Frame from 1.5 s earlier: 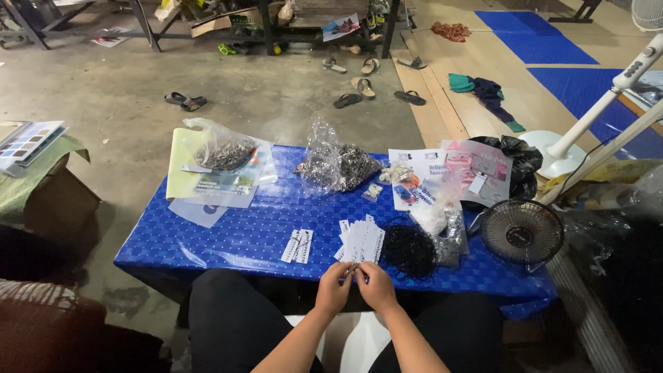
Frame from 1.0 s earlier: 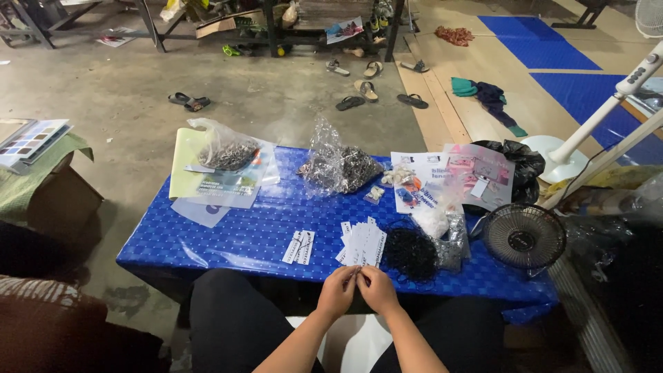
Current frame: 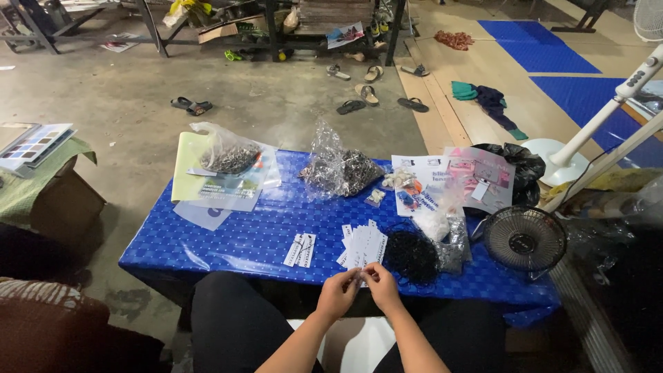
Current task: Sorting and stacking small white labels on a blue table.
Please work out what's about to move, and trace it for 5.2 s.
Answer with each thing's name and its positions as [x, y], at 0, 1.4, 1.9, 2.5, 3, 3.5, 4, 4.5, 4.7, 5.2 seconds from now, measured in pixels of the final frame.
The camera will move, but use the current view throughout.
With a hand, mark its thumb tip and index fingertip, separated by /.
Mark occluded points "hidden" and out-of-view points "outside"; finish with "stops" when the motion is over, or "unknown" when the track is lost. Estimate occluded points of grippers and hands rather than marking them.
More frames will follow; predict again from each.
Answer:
white printed label: [363, 279] [362, 294] [364, 287] [382, 277] [387, 272] [388, 268] [395, 263] [386, 271] [380, 270] [358, 286]
thin black string: hidden [352, 270] [352, 269] [360, 260] [361, 259] [361, 257] [391, 254] [381, 262] [372, 259] [371, 260]
left hand: [359, 281]/[361, 270] [353, 273]/[347, 272] [352, 270]/[346, 268] [334, 266]/[340, 260] [331, 265]/[337, 260] [330, 264]/[335, 258] [342, 274]/[345, 270] [369, 290]/[372, 291] [377, 286]/[388, 285] [358, 271]/[363, 269]
right hand: [361, 273]/[362, 276] [358, 269]/[356, 277] [358, 273]/[354, 267] [382, 264]/[381, 260] [387, 264]/[391, 258] [388, 261]/[386, 257] [394, 259]/[394, 250] [384, 262]/[388, 259] [382, 268]/[380, 257] [366, 286]/[362, 279]

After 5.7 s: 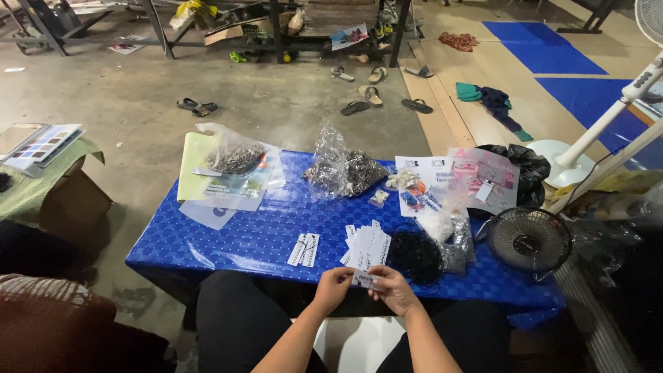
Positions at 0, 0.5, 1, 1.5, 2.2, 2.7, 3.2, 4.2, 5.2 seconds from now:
white printed label: [364, 279] [377, 273] [374, 273] [381, 270] [368, 271] [360, 283] [364, 280] [359, 270] [323, 243]
left hand: [350, 278]/[359, 273] [359, 287]/[365, 284] [367, 287]/[370, 282] [364, 289]/[366, 286] [362, 284]/[368, 280] [357, 285]/[364, 280] [359, 283]/[362, 278] [357, 277]/[362, 272] [325, 256]/[324, 256]
right hand: [372, 279]/[368, 272] [377, 273]/[380, 262] [373, 272]/[377, 266] [381, 267]/[385, 262] [373, 272]/[376, 263] [366, 279]/[364, 279] [373, 278]/[368, 277] [367, 275]/[373, 271] [371, 272]/[371, 273]

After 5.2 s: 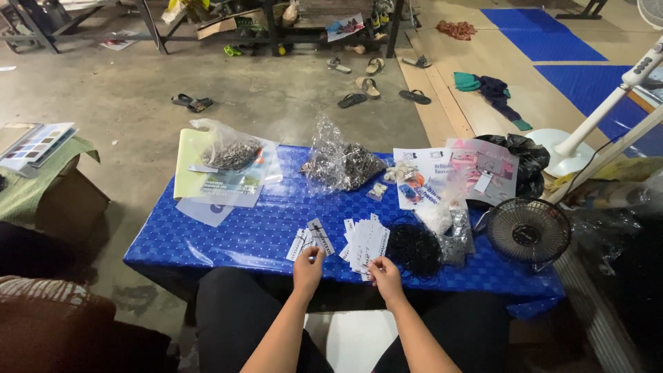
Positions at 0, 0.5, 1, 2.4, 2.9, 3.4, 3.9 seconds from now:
white printed label: [321, 237] [358, 254] [357, 258] [309, 239] stops
left hand: [323, 251]/[323, 251] [354, 270]/[352, 267] [352, 271]/[351, 268] [314, 261]/[314, 251] [336, 270]/[342, 268] [339, 273]/[345, 272] [361, 279]/[366, 277]
right hand: [370, 265]/[369, 266] [366, 248]/[371, 239] [363, 248]/[364, 247] [371, 267]/[373, 253] [379, 261]/[378, 259] [376, 265]/[376, 261] [392, 255]/[392, 254]

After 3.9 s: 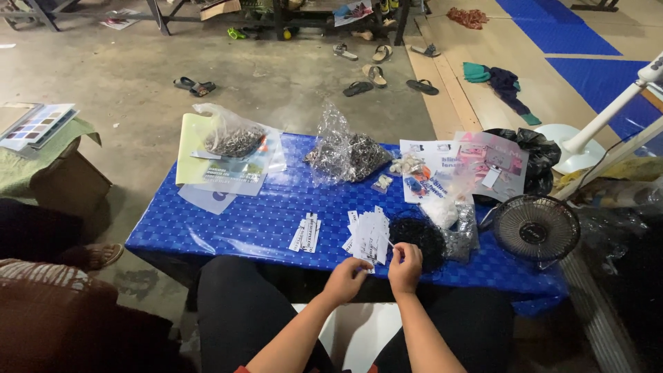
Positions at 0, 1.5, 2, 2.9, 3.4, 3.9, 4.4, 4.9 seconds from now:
white printed label: [368, 267] [354, 241] [355, 239] [365, 248] [363, 232] [371, 257] [365, 256] [358, 254]
thin black string: [392, 246] [365, 252] [373, 249] [377, 249] [380, 251] [391, 247] [405, 246] [410, 245]
left hand: [364, 272]/[369, 270] [362, 243]/[363, 236] [359, 240]/[362, 232] [364, 258]/[368, 256] [360, 237]/[366, 236] [372, 257]/[377, 254] [361, 265]/[366, 262] [355, 256]/[367, 268]
right hand: [396, 248]/[397, 248] [372, 256]/[364, 258] [379, 254]/[372, 251] [388, 254]/[379, 247] [389, 255]/[384, 255] [409, 251]/[405, 245] [417, 244]/[417, 242] [417, 245]/[419, 245]

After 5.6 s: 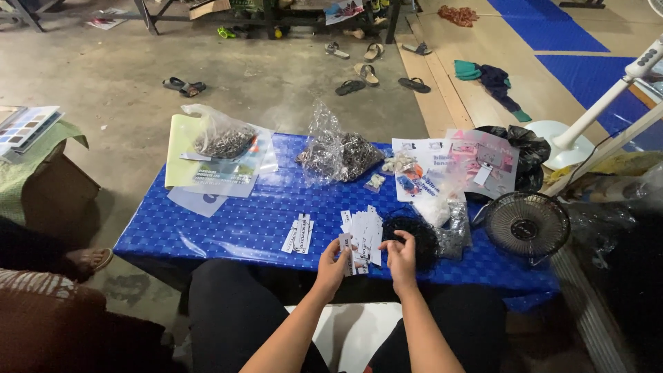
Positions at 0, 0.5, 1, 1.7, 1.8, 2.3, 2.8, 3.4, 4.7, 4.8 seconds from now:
white printed label: [347, 254] [353, 259] [352, 262] [353, 267] [351, 268] hidden hidden [358, 256] stops
thin black string: [381, 246] [364, 250] [360, 259] hidden hidden hidden hidden hidden [360, 254] [360, 255]
left hand: [348, 248]/[350, 238] [348, 270]/[354, 254] [347, 269]/[351, 254] [353, 270]/[357, 258] [353, 270]/[358, 259] [355, 265]/[359, 254] [354, 264]/[358, 253] [350, 269]/[357, 246] [346, 254]/[348, 264] [346, 253]/[347, 266]
right hand: [391, 243]/[396, 232] [367, 251]/[367, 251] [361, 262]/[361, 266] [361, 263]/[365, 272] [360, 264]/[364, 271] [360, 259]/[365, 269] [359, 259]/[365, 269] [357, 258]/[356, 261] [375, 252]/[375, 253] [375, 252]/[376, 254]

